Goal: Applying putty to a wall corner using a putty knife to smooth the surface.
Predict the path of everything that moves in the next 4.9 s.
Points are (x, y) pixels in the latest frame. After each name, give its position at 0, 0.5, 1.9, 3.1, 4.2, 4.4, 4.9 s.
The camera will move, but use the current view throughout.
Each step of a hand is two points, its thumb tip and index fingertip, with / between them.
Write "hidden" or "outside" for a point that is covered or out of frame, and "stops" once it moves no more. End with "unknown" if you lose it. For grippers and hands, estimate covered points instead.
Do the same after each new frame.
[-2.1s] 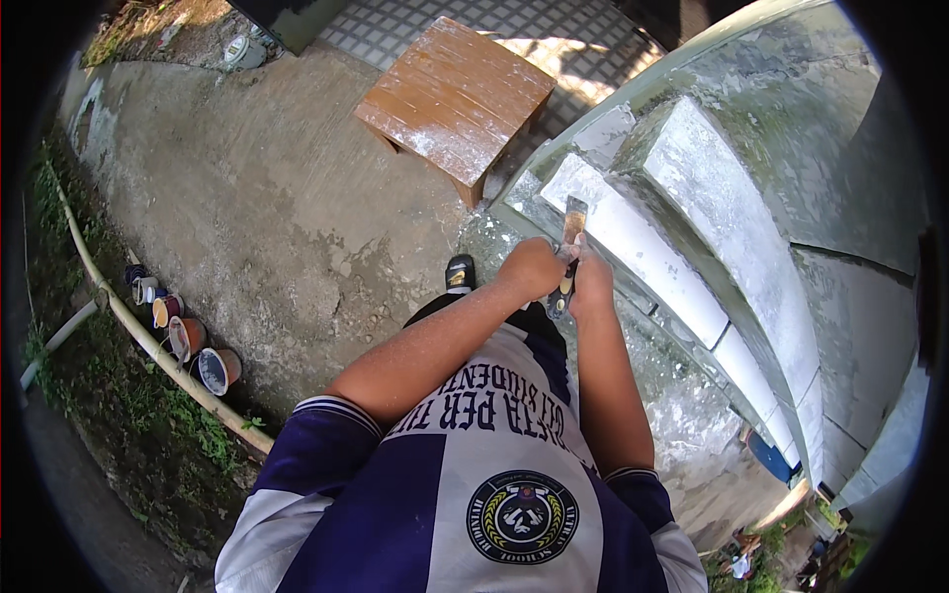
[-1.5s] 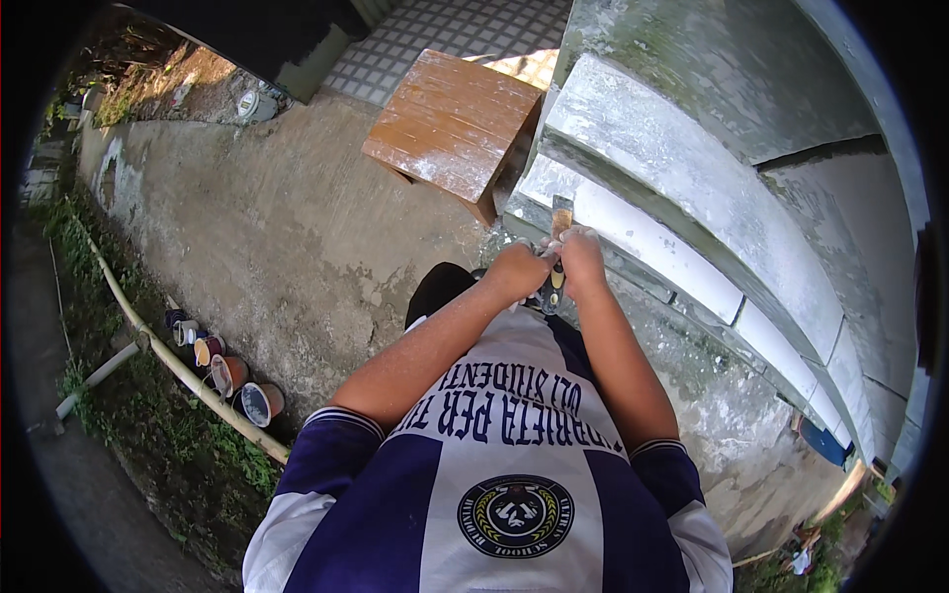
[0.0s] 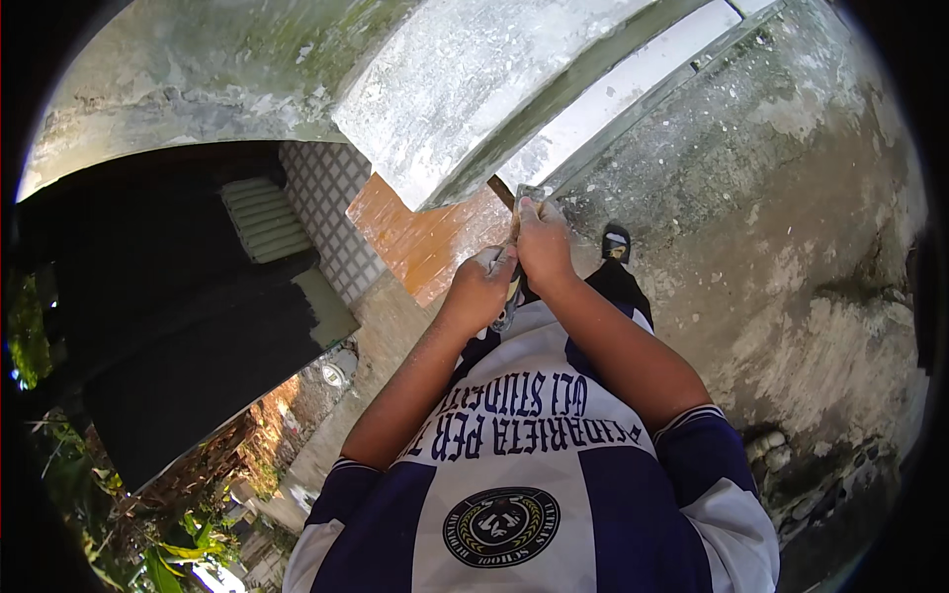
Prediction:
putty knife with a dark handle: (515, 255) (488, 250) (505, 226) (509, 221) (530, 201) (532, 219) (553, 194)
left hand: (512, 255)/(509, 268) (486, 246)/(478, 259) (500, 222)/(495, 238) (502, 219)/(499, 238) (535, 192)/(526, 214) (541, 205)/(531, 219) (556, 181)/(544, 196)
right hand: (525, 201)/(516, 217) (521, 205)/(510, 211) (539, 182)/(524, 198) (545, 180)/(532, 196) (568, 150)/(557, 167) (567, 165)/(556, 184) (581, 145)/(569, 163)

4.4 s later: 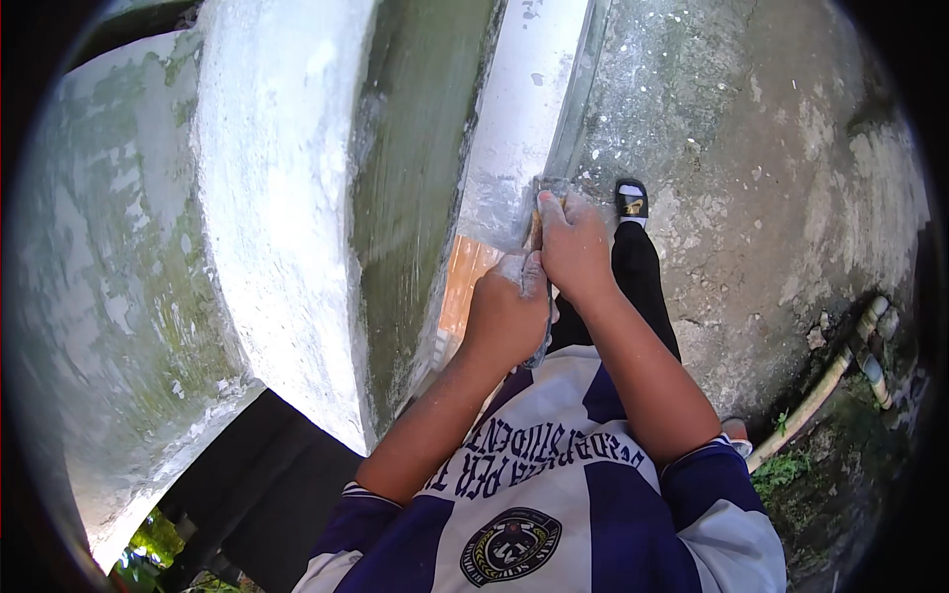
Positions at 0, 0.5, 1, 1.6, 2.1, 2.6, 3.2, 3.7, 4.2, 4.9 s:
putty knife with a dark handle: (540, 267) (547, 228) (554, 234) (564, 202) (566, 214) (574, 173) (566, 199) (576, 165) (565, 195) (569, 228)
left hand: (539, 252)/(539, 266) (540, 217)/(539, 235) (546, 215)/(549, 235) (555, 178)/(568, 206) (560, 184)/(573, 210) (568, 165)/(580, 192) (562, 173)/(573, 197) (568, 154)/(579, 177) (556, 185)/(574, 214) (564, 207)/(579, 235)
right hand: (545, 187)/(547, 209) (547, 155)/(548, 178) (553, 146)/(554, 172) (556, 126)/(556, 149) (561, 126)/(562, 146) (567, 98)/(567, 127) (560, 115)/(561, 145) (562, 86)/(565, 116) (555, 121)/(562, 144) (557, 149)/(566, 175)

